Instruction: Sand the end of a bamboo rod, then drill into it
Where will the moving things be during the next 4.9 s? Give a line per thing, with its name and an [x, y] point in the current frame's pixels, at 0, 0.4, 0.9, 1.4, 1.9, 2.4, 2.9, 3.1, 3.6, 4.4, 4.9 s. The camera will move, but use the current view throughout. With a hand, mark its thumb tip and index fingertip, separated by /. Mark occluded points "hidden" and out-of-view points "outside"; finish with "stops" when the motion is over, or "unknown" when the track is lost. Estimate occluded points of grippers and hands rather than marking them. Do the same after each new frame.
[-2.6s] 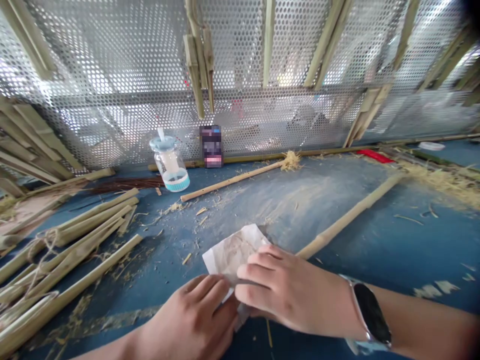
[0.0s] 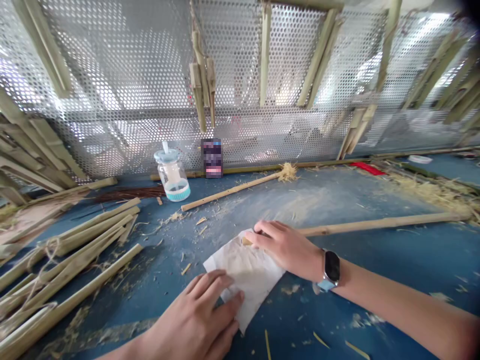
long pale bamboo rod: [356, 225] [379, 269] [383, 287] [367, 261] [365, 254] [361, 259] [358, 278] [364, 265] [377, 263] [381, 268] [368, 256]
white sandpaper sheet: [245, 275] [245, 269] [242, 270] [238, 271] [238, 270] [233, 272] [234, 271] [236, 268] [235, 268] [236, 275] [243, 283]
left hand: [236, 320]/[245, 299] [239, 332]/[252, 291] [244, 335]/[252, 295] [243, 332]/[251, 294] [238, 322]/[249, 295] [236, 325]/[246, 299] [234, 331]/[250, 297] [233, 334]/[252, 298] [233, 333]/[253, 298] [238, 334]/[257, 311] [233, 333]/[251, 311]
right hand: [257, 245]/[246, 241] [264, 248]/[253, 244] [262, 273]/[253, 273] [264, 268]/[263, 272] [263, 254]/[265, 258] [262, 263]/[264, 266] [260, 281]/[265, 286] [260, 274]/[265, 280] [256, 270]/[261, 273] [261, 270]/[265, 274] [261, 267]/[267, 273]

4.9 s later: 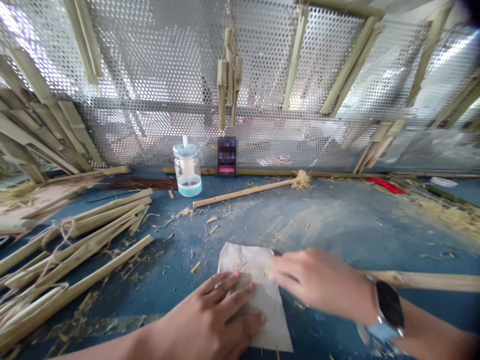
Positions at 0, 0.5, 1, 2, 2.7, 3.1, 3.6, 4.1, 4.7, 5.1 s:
long pale bamboo rod: [401, 279] [398, 308] [389, 280] [406, 318] [436, 319] [418, 312] [401, 291] [412, 268] [430, 276] [378, 259]
white sandpaper sheet: [253, 288] [245, 287] [243, 285] [241, 282] [232, 286] [232, 286] [236, 281] [235, 285] [231, 282] [237, 287]
left hand: [245, 341]/[263, 319] [246, 326]/[251, 305] [246, 328]/[246, 312] [243, 317]/[251, 302] [241, 202]/[241, 196] [240, 162]/[235, 161] [255, 313]/[266, 265] [238, 317]/[257, 270] [238, 318]/[240, 269] [241, 331]/[243, 273]
right hand: [274, 274]/[280, 281] [273, 303]/[277, 309] [286, 268]/[279, 271] [280, 283]/[270, 276] [275, 277]/[271, 274] [261, 292]/[268, 289] [264, 281]/[264, 278] [265, 263]/[261, 259] [263, 262]/[255, 259] [261, 285]/[252, 286]

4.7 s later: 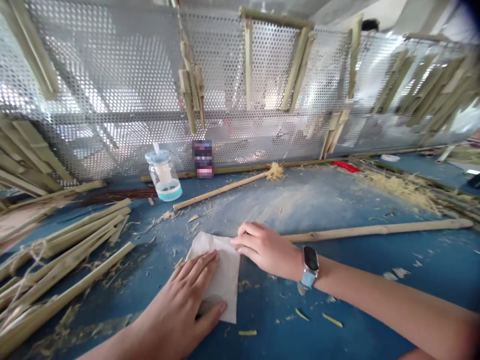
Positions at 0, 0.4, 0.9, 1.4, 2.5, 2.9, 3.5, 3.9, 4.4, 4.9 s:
long pale bamboo rod: [356, 232] [319, 227] [296, 228] [298, 228] [289, 242] [290, 253] [291, 232] [294, 233] [299, 246] [303, 237]
white sandpaper sheet: [216, 276] [221, 279] [223, 284] [222, 285] [219, 286] [225, 283] [223, 288] [222, 287] [224, 287] [221, 290]
left hand: [220, 303]/[221, 261] [223, 313]/[223, 263] [225, 315]/[225, 263] [223, 318]/[224, 265] [223, 319]/[226, 261] [222, 324]/[227, 265] [221, 326]/[225, 265] [221, 325]/[226, 265] [220, 325]/[226, 265] [220, 324]/[224, 273]
right hand: [239, 250]/[232, 250] [237, 270]/[230, 273] [235, 265]/[229, 265] [246, 257]/[236, 252] [235, 280]/[228, 283] [236, 288]/[231, 296] [237, 273]/[230, 273] [237, 272]/[231, 273] [235, 288]/[231, 290] [235, 276]/[230, 274]

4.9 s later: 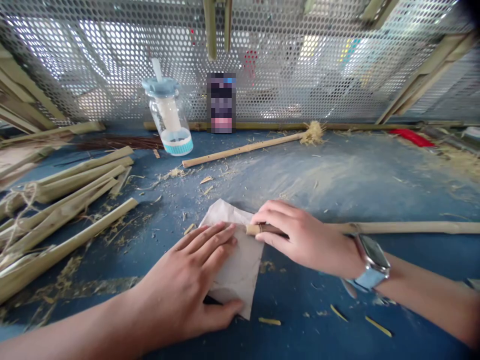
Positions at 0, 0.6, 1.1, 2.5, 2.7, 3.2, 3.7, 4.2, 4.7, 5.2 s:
long pale bamboo rod: [379, 228] [389, 253] [401, 241] [397, 274] [406, 252] [389, 260] [375, 266] [376, 234] [372, 254] [401, 260]
left hand: [233, 299]/[240, 246] [234, 299]/[240, 247] [232, 297]/[243, 246] [236, 300]/[241, 247] [236, 298]/[241, 245] [230, 298]/[240, 243] [233, 297]/[244, 244] [236, 299]/[242, 241] [237, 299]/[242, 242] [235, 291]/[242, 237]
right hand: [256, 254]/[249, 250] [254, 265]/[248, 262] [254, 248]/[252, 246] [254, 278]/[253, 268] [259, 250]/[257, 243] [260, 248]/[259, 245] [257, 269]/[251, 267] [271, 233]/[265, 231] [254, 250]/[252, 246] [249, 253]/[249, 249]

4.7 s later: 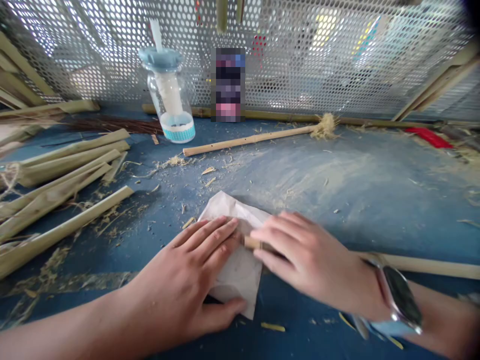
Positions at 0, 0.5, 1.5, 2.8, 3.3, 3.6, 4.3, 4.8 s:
long pale bamboo rod: [397, 262] [430, 270] outside [412, 253] [415, 298] [427, 293] [429, 269] [444, 306]
white sandpaper sheet: [236, 255] [231, 253] [222, 235] [232, 254] [239, 251] [236, 254] [244, 258] [238, 250]
left hand: [236, 299]/[244, 239] [235, 290]/[245, 233] [372, 327]/[402, 276] [232, 289]/[238, 229] [232, 300]/[240, 238] [231, 299]/[240, 238] [226, 298]/[240, 239] [232, 297]/[242, 239]
right hand: [257, 248]/[255, 244] [252, 252]/[252, 246] [254, 251]/[239, 244] [260, 246]/[252, 242] [257, 276]/[259, 282] [256, 273]/[261, 277] [264, 234]/[258, 232] [250, 297]/[255, 291]

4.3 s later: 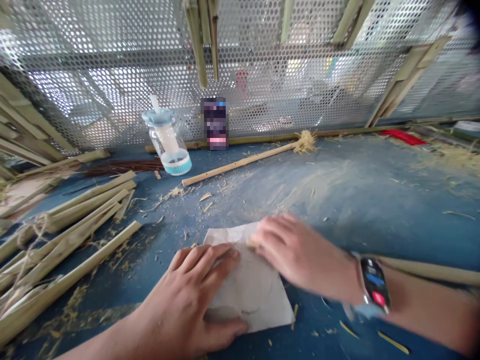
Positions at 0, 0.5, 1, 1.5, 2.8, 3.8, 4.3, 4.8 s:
long pale bamboo rod: [401, 266] [414, 299] [390, 271] [392, 274] [381, 222] [368, 251] [364, 239] [361, 219]
white sandpaper sheet: [246, 277] [239, 269] [240, 275] [239, 272] [247, 282] [242, 280] [244, 284] [249, 282]
left hand: [233, 320]/[240, 258] [239, 318]/[242, 258] [235, 318]/[240, 257] [235, 322]/[240, 257] [242, 340]/[247, 259] [244, 346]/[247, 264] [245, 341]/[248, 262] [243, 338]/[248, 260]
right hand: [261, 250]/[256, 249] [251, 314]/[257, 308] [257, 273]/[259, 279] [254, 319]/[257, 323] [260, 264]/[262, 268] [259, 300]/[262, 302] [256, 284]/[258, 284] [256, 262]/[258, 265]

